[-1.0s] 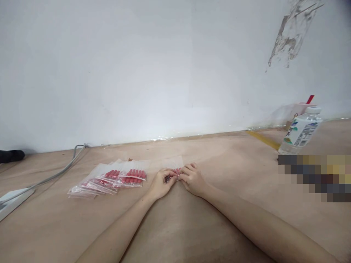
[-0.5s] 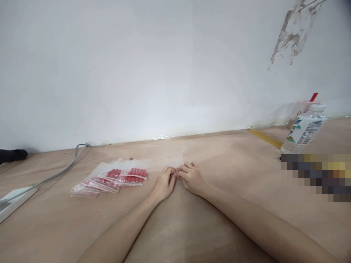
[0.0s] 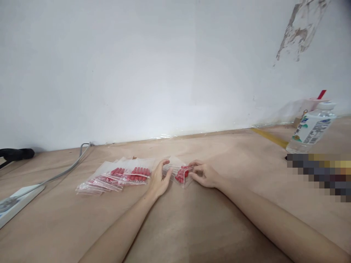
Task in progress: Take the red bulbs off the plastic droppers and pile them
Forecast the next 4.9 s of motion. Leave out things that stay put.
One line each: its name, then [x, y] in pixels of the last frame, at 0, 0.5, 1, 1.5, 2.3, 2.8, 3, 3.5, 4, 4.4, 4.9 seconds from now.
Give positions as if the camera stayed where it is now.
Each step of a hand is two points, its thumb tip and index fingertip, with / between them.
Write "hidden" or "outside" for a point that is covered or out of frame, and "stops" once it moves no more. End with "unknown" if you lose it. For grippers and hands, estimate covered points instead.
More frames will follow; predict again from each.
bunch of red-bulb droppers: hidden hidden hidden hidden [187, 174] [195, 165] [196, 165] [203, 161] [207, 161] [202, 167] [200, 165]
left hand: [171, 169]/[170, 161] [179, 179]/[179, 168] [178, 177]/[178, 168] [179, 179]/[180, 168] [178, 179]/[177, 166] [176, 177]/[171, 163] [176, 178]/[177, 165] [173, 176]/[175, 170] [172, 176]/[172, 170] [169, 177]/[172, 165] [169, 178]/[174, 168]
right hand: [192, 174]/[194, 179] [192, 169]/[190, 169] [188, 180]/[188, 173] [188, 182]/[185, 171] [189, 181]/[188, 176] [194, 170]/[190, 163] [196, 169]/[192, 163] [202, 163]/[201, 159] [206, 163]/[202, 161] [198, 176]/[197, 164] [197, 168]/[193, 164]

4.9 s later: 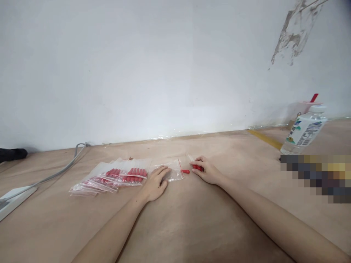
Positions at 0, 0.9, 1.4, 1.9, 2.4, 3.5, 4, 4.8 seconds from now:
clear zip bag: [172, 171] [172, 173] [172, 173] [172, 172] [172, 173] [174, 185] [175, 184] [167, 210]
bunch of red-bulb droppers: [196, 166] [190, 166] [190, 164] [188, 166] stops
red-bulb plastic dropper: [185, 172] [185, 176] [185, 176] [185, 176] [184, 177] [195, 165] [194, 167] [193, 167]
left hand: [166, 179]/[171, 169] [163, 180]/[172, 169] [163, 181]/[172, 169] [162, 181]/[172, 169] [164, 177]/[172, 171] [175, 187]/[181, 181] [176, 190]/[181, 179] [167, 206]/[176, 180]
right hand: [194, 169]/[189, 165] [191, 169]/[189, 164] [194, 163]/[194, 166] [192, 165]/[194, 169] [187, 178]/[189, 175] [191, 167]/[196, 164] [194, 164]/[194, 164] [177, 188]/[180, 184]

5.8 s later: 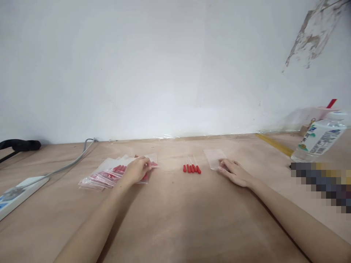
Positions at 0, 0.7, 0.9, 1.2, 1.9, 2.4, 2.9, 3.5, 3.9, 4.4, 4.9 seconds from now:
clear zip bag: [149, 164] [167, 167] [168, 167] [168, 168] [168, 168] [166, 170] [175, 181] [171, 188] stops
left hand: [150, 166]/[149, 168] [170, 176]/[171, 177] [171, 177]/[171, 178] [171, 178]/[171, 179] [171, 177]/[171, 180] [168, 171]/[169, 174] [172, 184]/[177, 174] [173, 194]/[176, 180] [173, 193]/[175, 179] [172, 192]/[172, 177] [173, 196]/[173, 178]
right hand: [220, 169]/[222, 170] [175, 176]/[172, 177] [175, 177]/[174, 176] [177, 177]/[174, 175] [175, 178]/[173, 180] [173, 181]/[170, 184] [190, 183]/[186, 184] [181, 201]/[182, 185] [183, 186]/[178, 188] [178, 199]/[179, 187] [176, 192]/[177, 188]

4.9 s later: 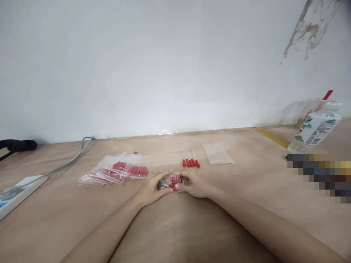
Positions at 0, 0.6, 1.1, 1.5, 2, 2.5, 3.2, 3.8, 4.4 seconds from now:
bunch of red-bulb droppers: [178, 178] [182, 176] [193, 165] [207, 150] [199, 159] stops
bunch of red-bulb droppers: hidden [176, 186] [175, 183] [175, 182] [175, 182] [176, 183] [183, 183] [200, 144] [189, 161]
right hand: [176, 186]/[176, 182] [182, 183]/[179, 179] [194, 168]/[192, 167] [209, 152]/[204, 151] [199, 160]/[196, 159] [186, 175]/[185, 176] [184, 188]/[182, 184] [200, 145]/[197, 140] [188, 163]/[184, 158]

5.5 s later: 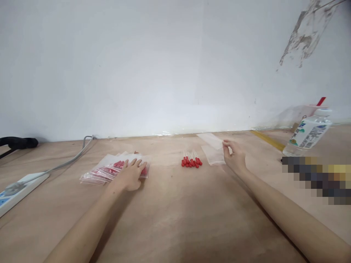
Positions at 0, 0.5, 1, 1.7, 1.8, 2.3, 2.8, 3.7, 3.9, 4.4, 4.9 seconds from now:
clear zip bag: [211, 141] [213, 150] [215, 153] stops
clear zip bag: [141, 167] [166, 169] [168, 165] [168, 164] [167, 164] [166, 166] [169, 174] [165, 178] stops
bunch of red-bulb droppers: hidden hidden hidden hidden hidden hidden hidden [170, 178] [172, 177] [173, 175] [176, 171]
left hand: [139, 179]/[148, 165] [165, 176]/[166, 164] [170, 171]/[170, 176] [171, 171]/[171, 175] [171, 171]/[171, 175] [164, 165]/[164, 167] [167, 179]/[170, 172] [164, 185]/[164, 171] [164, 184]/[165, 172] [164, 181]/[165, 171] [163, 178]/[164, 170]
right hand: [225, 147]/[221, 145] [209, 163]/[206, 161] [180, 174]/[178, 175] [176, 171]/[175, 172] [176, 171]/[175, 172] [174, 179]/[171, 182] [178, 175]/[175, 175] [172, 184]/[172, 175] [168, 189]/[171, 181] [171, 181]/[171, 177] [175, 178]/[172, 170]

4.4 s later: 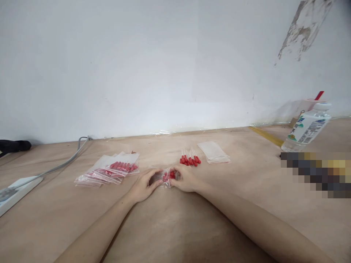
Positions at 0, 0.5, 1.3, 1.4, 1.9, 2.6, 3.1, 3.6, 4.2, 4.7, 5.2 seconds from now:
clear zip bag: [162, 178] [163, 176] [159, 173] [159, 174] [160, 174] [154, 175] [156, 175] [155, 175] [151, 176] [152, 182] [158, 185]
bunch of red-bulb droppers: [171, 175] [173, 171] [176, 167] [174, 170] [189, 150] [176, 159] stops
red-bulb plastic dropper: hidden hidden [170, 173] [169, 175] [165, 183] [165, 183] [163, 183] [195, 163] [175, 164] [178, 163] [178, 163]
left hand: [162, 181]/[163, 171] [161, 178]/[162, 170] [157, 177]/[160, 166] [160, 180]/[163, 168] [159, 179]/[161, 178] [154, 178]/[153, 180] [155, 179]/[156, 166] [157, 180]/[160, 169] [159, 183]/[163, 171] [160, 190]/[163, 174] [166, 196]/[169, 175]
right hand: [169, 181]/[169, 176] [173, 178]/[170, 169] [175, 172]/[174, 165] [172, 177]/[170, 169] [189, 153]/[186, 146] [175, 164]/[172, 163] [165, 188]/[168, 181] [192, 164]/[193, 168] [170, 165]/[173, 164] [177, 180]/[173, 177] [178, 175]/[176, 177]

